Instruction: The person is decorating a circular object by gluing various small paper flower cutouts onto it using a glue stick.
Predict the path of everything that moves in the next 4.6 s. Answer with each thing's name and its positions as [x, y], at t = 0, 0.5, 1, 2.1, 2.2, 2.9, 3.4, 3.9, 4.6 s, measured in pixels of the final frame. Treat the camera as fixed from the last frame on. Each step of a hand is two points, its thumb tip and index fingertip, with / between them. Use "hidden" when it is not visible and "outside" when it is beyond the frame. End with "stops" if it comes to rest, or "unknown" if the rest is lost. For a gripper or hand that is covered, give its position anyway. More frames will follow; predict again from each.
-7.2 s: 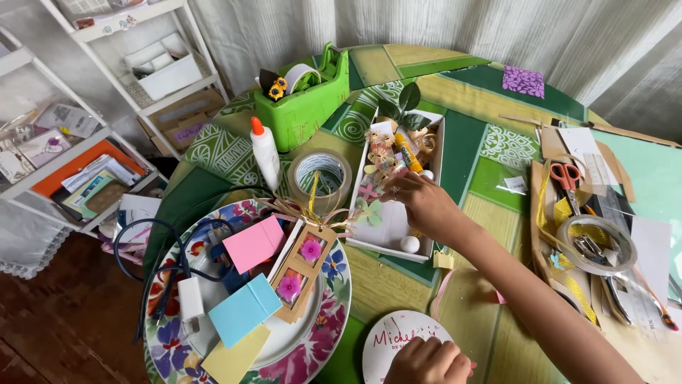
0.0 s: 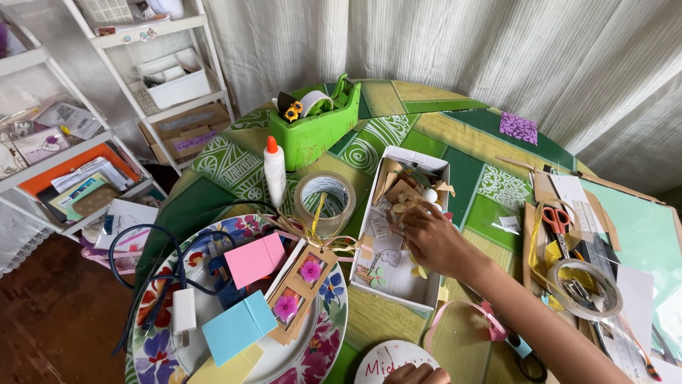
right hand: [404, 238]/[394, 231] [399, 244]/[372, 234] [400, 247]/[383, 241] [382, 241]/[380, 236] [378, 240]/[380, 237] [392, 220]/[382, 222] [387, 256]/[382, 246] [396, 235]/[379, 235] [374, 233]/[378, 238]

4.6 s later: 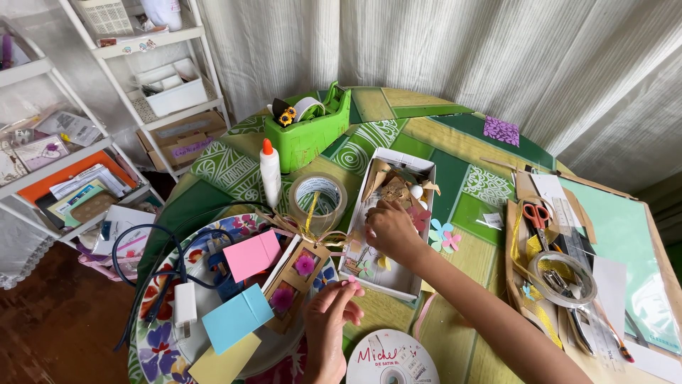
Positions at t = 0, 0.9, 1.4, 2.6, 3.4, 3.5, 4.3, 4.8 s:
tiny pink paper flower: [352, 279] [359, 284] [353, 281] [354, 283] [355, 282] [354, 283] [392, 311] [383, 303]
bunch of brown paper flower cutouts: [395, 193] [395, 193] [395, 193] [395, 193] [371, 217] [369, 213] [358, 228] [358, 228]
left hand: [353, 284]/[361, 287] [367, 290]/[363, 288] [361, 286]/[359, 287] [360, 286]/[354, 291] [360, 286]/[354, 288] [363, 288]/[357, 291] [396, 313]/[389, 322] [386, 304]/[382, 309]
right hand: [368, 230]/[372, 235] [377, 274]/[373, 273] [383, 267]/[379, 266] [386, 267]/[377, 264] [389, 231]/[388, 208] [386, 233]/[384, 210] [402, 195]/[409, 207] [407, 184]/[416, 196]

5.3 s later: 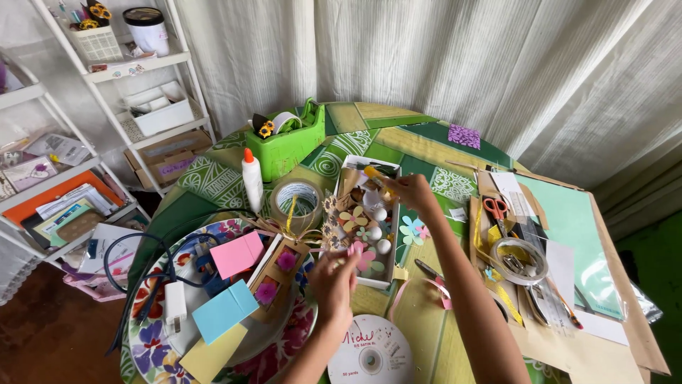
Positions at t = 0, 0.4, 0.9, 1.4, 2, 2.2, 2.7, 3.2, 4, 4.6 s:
yellow glue stick: [378, 178] [384, 199] [386, 205] [387, 212] [371, 211] [371, 209] [380, 207] [376, 214] [412, 255] [394, 235]
yellow glue stick cap: [371, 171] [380, 178] [391, 200] [402, 216] [387, 251] [395, 226] [424, 255] [432, 253] [459, 247] [459, 247]
tiny pink paper flower: [357, 247] [365, 190] [365, 188] [378, 193] [365, 190] [365, 188] [380, 194] [375, 187] [348, 181] [347, 178]
left hand: [358, 251]/[355, 263] [370, 193]/[364, 196] [372, 190]/[369, 190] [379, 196]/[377, 194] [373, 193]/[366, 193] [373, 192]/[366, 193] [385, 200]/[382, 197] [384, 191]/[377, 196] [361, 179]/[353, 186] [359, 177]/[348, 185]
right hand: [383, 180]/[393, 194] [388, 217]/[382, 210] [402, 206]/[397, 223] [387, 221]/[390, 219] [380, 262]/[376, 246] [398, 236]/[390, 224] [430, 265]/[427, 254] [402, 234]/[398, 204] [449, 198]/[445, 187] [389, 233]/[401, 220]

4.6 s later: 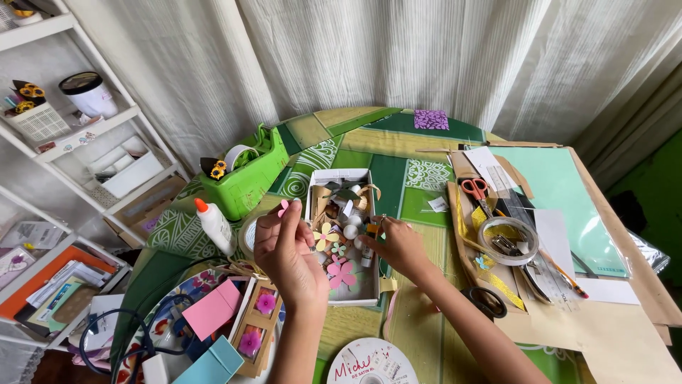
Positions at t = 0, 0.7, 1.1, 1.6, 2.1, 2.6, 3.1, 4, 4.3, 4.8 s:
yellow glue stick: [369, 242] [460, 197] [432, 225] [439, 226] [448, 216] [536, 134] [441, 209] [433, 214] stops
tiny pink paper flower: [283, 208] [350, 216] [369, 229] [376, 233] [377, 235] [348, 223] [340, 219] [322, 219] stops
left hand: [296, 203]/[286, 215] [361, 219]/[351, 220] [380, 233]/[369, 239] [386, 236]/[376, 242] [390, 238]/[378, 243] [359, 226]/[347, 235] [354, 222]/[345, 229] [335, 221]/[324, 228] [338, 223]/[326, 230] [340, 223]/[328, 228]
right hand: [364, 240]/[375, 223] [482, 198]/[469, 176] [459, 242]/[458, 211] [466, 245]/[463, 217] [465, 240]/[466, 214] [543, 149]/[548, 157] [436, 220]/[443, 213] [399, 256]/[398, 229] [399, 234]/[390, 224] [384, 246]/[388, 237]

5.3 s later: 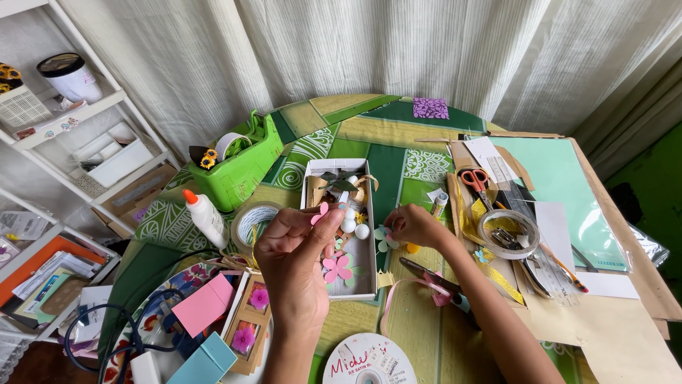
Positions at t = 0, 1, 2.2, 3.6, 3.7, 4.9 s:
tiny pink paper flower: [320, 213] [317, 215] [320, 214] [390, 237] [394, 240] [404, 225]
blue paper flower: [382, 234] [329, 281] hidden hidden hidden hidden
left hand: [334, 217]/[322, 224] [332, 216]/[318, 228] [333, 216]/[323, 221] [403, 243]/[389, 246] [409, 247]/[396, 247] [394, 233]/[406, 227]
right hand: [391, 237]/[385, 229] [384, 252]/[382, 228] [337, 308]/[308, 294] [419, 232]/[422, 234] [420, 237]/[422, 236] [408, 239]/[421, 238]

